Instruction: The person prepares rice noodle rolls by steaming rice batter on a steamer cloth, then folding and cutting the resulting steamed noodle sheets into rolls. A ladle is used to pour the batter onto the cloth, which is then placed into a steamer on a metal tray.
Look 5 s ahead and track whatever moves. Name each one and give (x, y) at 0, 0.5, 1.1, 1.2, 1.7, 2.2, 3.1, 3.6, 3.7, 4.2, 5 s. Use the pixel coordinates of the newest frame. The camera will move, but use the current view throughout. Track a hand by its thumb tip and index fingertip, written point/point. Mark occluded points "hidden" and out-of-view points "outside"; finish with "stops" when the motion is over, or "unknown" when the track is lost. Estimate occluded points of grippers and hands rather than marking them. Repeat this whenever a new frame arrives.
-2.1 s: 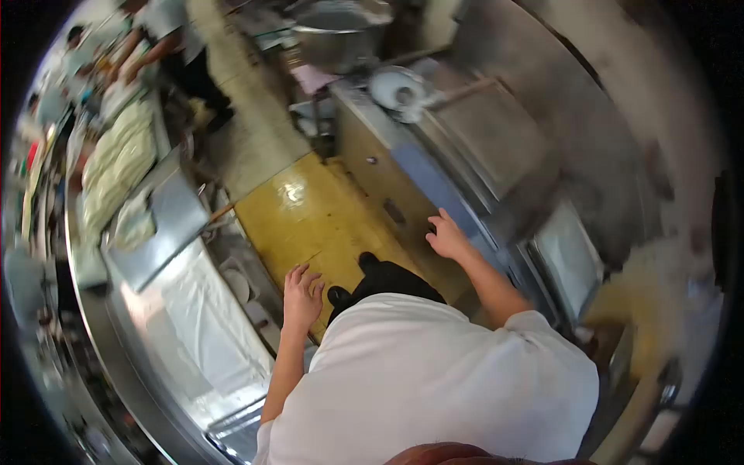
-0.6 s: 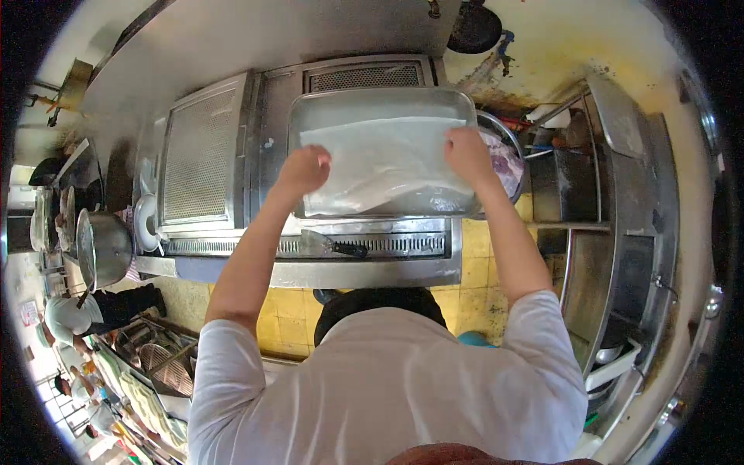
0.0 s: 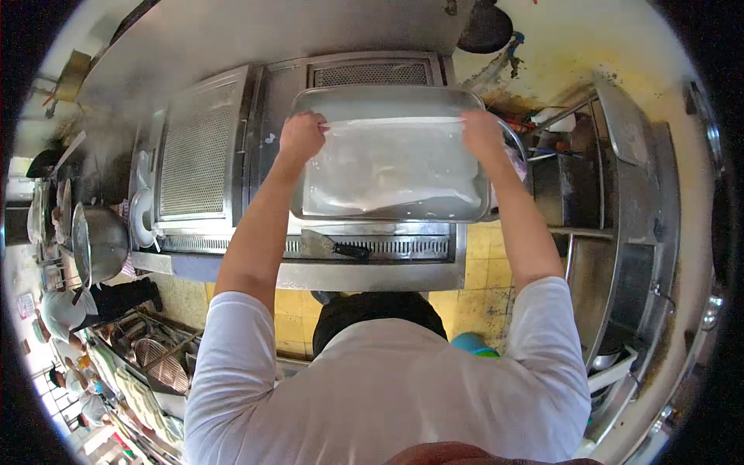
white steamer cloth: (393, 163) (388, 125) (78, 262) (56, 287) (59, 293) (62, 291) (190, 213) (196, 181) (198, 177) (197, 174) (183, 177)
left hand: (325, 129)/(322, 126) (233, 84)/(238, 78) (29, 164)/(34, 154) unknown
right hand: (466, 124)/(466, 121) (550, 71)/(546, 56) unknown

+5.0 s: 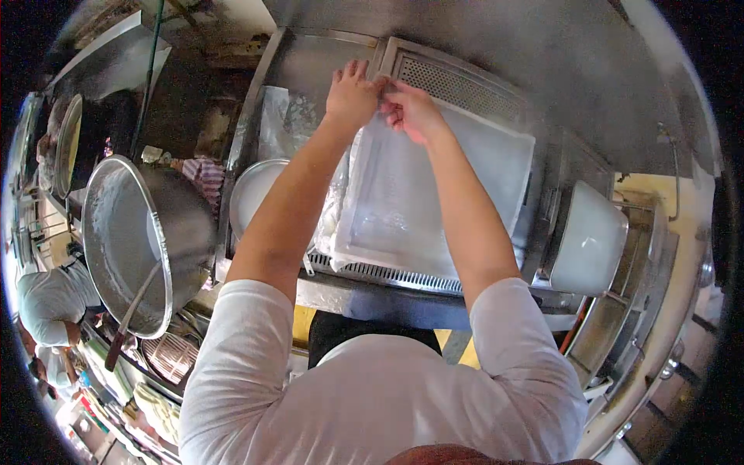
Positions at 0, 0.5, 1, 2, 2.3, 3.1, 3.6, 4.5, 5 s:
white steamer cloth: (428, 192) (430, 200) (449, 214) (461, 215) (456, 212) (317, 349) stops
left hand: (372, 96)/(384, 76) (368, 94)/(385, 76) (358, 258)/(368, 242) (359, 305)/(356, 290) (345, 323)/(340, 307) (298, 345)/(295, 334) (299, 358)/(296, 348) (323, 355)/(321, 343) (218, 372)/(213, 363)
right hand: (386, 96)/(381, 82) (349, 260)/(350, 241) (446, 265)/(443, 260) (530, 136)/(543, 126) (519, 136)/(536, 116) (408, 229)/(406, 222) (443, 242)/(450, 247) (530, 255)/(548, 245) (140, 374)/(104, 360)

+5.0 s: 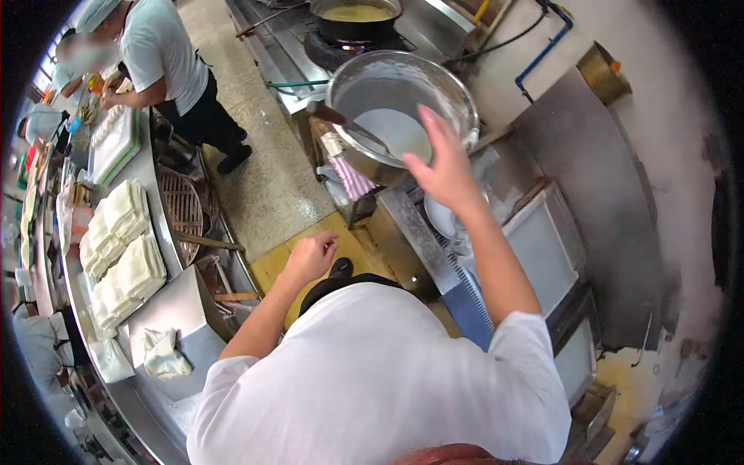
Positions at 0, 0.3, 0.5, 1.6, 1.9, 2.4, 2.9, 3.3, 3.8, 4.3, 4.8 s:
long ladle with wooden handle: (355, 128) (324, 111) (397, 102) (444, 144) (414, 156) (434, 155) (440, 150) (429, 136) (413, 150) (431, 140) (464, 146)
left hand: (335, 246)/(335, 237) (311, 236)/(313, 228) (308, 223)/(311, 215) (366, 150)/(362, 137) (365, 149)/(362, 137) (366, 149)/(362, 138) (366, 150)/(363, 138) (364, 151)/(363, 138) (363, 151)/(362, 138) (366, 149)/(364, 136) (495, 207)/(514, 196)
right hand: (411, 153)/(423, 108) (321, 115)/(305, 107) (398, 57)/(401, 55) (471, 164)/(471, 166) (446, 172)/(453, 171) (471, 164)/(476, 165) (480, 160)/(484, 161) (456, 172)/(458, 175) (447, 163)/(452, 176) (472, 197)/(467, 199) (507, 242)/(505, 219)

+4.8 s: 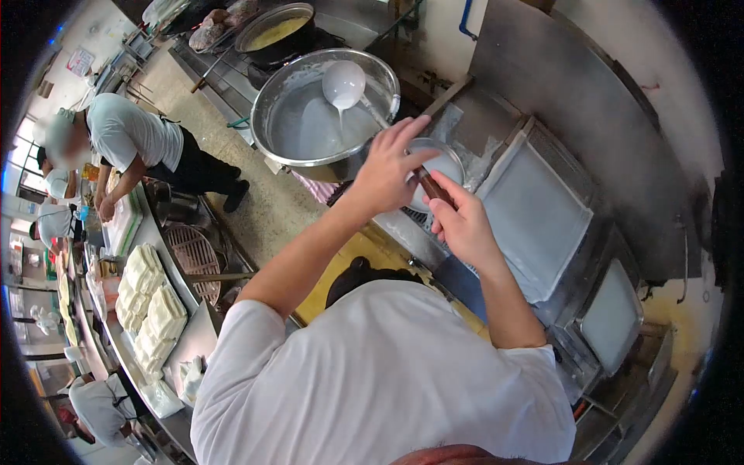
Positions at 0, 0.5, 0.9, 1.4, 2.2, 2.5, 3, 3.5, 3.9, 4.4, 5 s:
long ladle with wooden handle: (379, 119) (393, 86) (349, 72) (299, 77) (231, 95) (229, 94) (252, 95) (265, 115) (278, 136) stops
small metal measuring cup with handle: (431, 184) (438, 184) (431, 179) (430, 108) (327, 110) (322, 135) (295, 151) (315, 93) (481, 124) (564, 214) (555, 231)
left hand: (417, 169)/(431, 150) (401, 105)/(414, 102) (362, 64)/(365, 60) (295, 60)/(290, 54) (234, 89)/(227, 86) (232, 89)/(223, 88) (255, 88)/(248, 86) (267, 110)/(262, 97) (268, 132)/(248, 122) (274, 202)/(270, 201) (382, 206)/(383, 201)
right hand: (433, 204)/(433, 178) (439, 210)/(446, 201) (430, 206)/(431, 210) (443, 143)/(443, 139) (351, 124)/(352, 123) (347, 152)/(346, 148) (331, 159)/(329, 163) (363, 112)/(360, 118) (511, 168)/(505, 168) (557, 235)/(555, 237) (550, 249)/(547, 252)

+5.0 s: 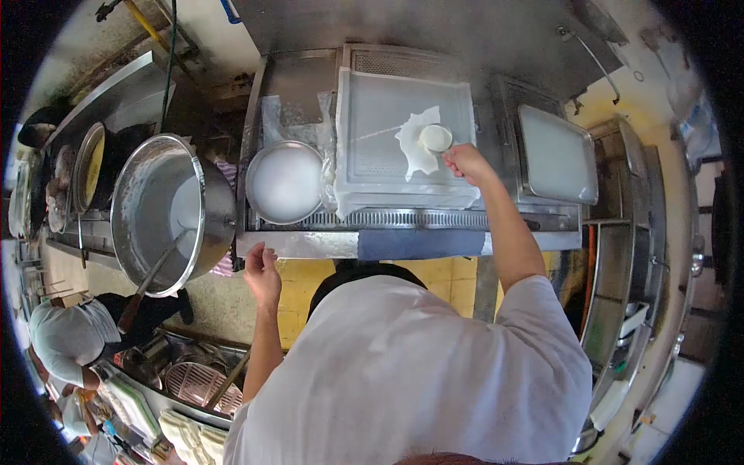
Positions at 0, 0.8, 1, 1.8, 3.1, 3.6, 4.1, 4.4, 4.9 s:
small metal measuring cup with handle: (435, 138) (451, 114) (450, 99) (471, 134) (195, 173) (215, 97) (292, 175) (287, 194) (297, 188)
square metal steamer lid: (274, 457) (274, 457) (274, 457) (274, 457) (274, 457) (274, 457) (282, 445) (286, 447) (263, 448)
left hand: (265, 251)/(264, 245) (279, 227)/(279, 221) (333, 203)/(329, 193) (402, 124)/(375, 106) (222, 373)/(215, 372) outside outside outside outside
right hand: (446, 154)/(445, 159) (454, 140)/(454, 138) (452, 126)/(450, 117) (474, 171)/(472, 155) (233, 210)/(209, 204) (214, 166)/(208, 159) (298, 202)/(295, 196) (305, 209)/(303, 208) (505, 144)/(509, 131)

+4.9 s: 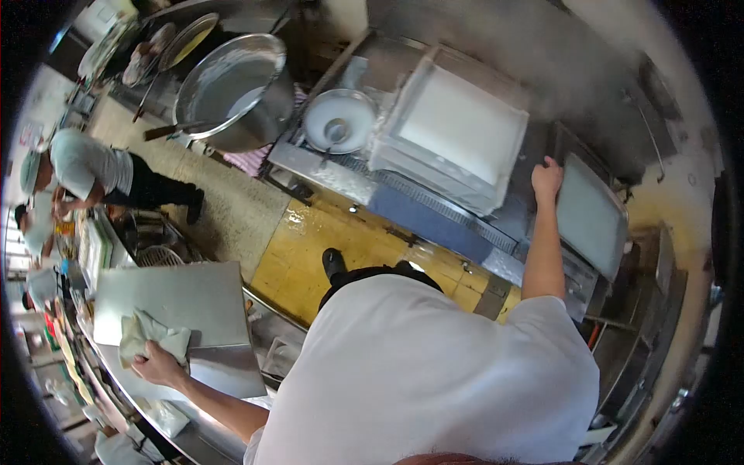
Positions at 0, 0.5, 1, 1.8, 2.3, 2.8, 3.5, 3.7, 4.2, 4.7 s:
square metal steamer lid: (177, 325) (347, 123) (465, 106) (468, 122) (462, 114) stops
crumpled off-white rag: (153, 339) (326, 93) (474, 72) (484, 92) (474, 85) (466, 87) (475, 89) stops
left hand: (146, 344)/(146, 356) (312, 100)/(295, 90) (478, 71)/(467, 56) (489, 93)/(480, 79) (403, 168)/(403, 155) (353, 169)/(349, 163) (441, 241)/(440, 232) (447, 256)/(445, 249) (396, 272)/(394, 269) (321, 425)/(314, 429)
right hand: (540, 165)/(547, 157) (556, 248)/(564, 239) (525, 340)/(538, 340) (507, 340)/(522, 342) (487, 96)/(499, 90) (477, 81)/(489, 80) (571, 208)/(572, 209) (573, 206)/(573, 212) (397, 291)/(386, 286) (345, 357)/(333, 345)

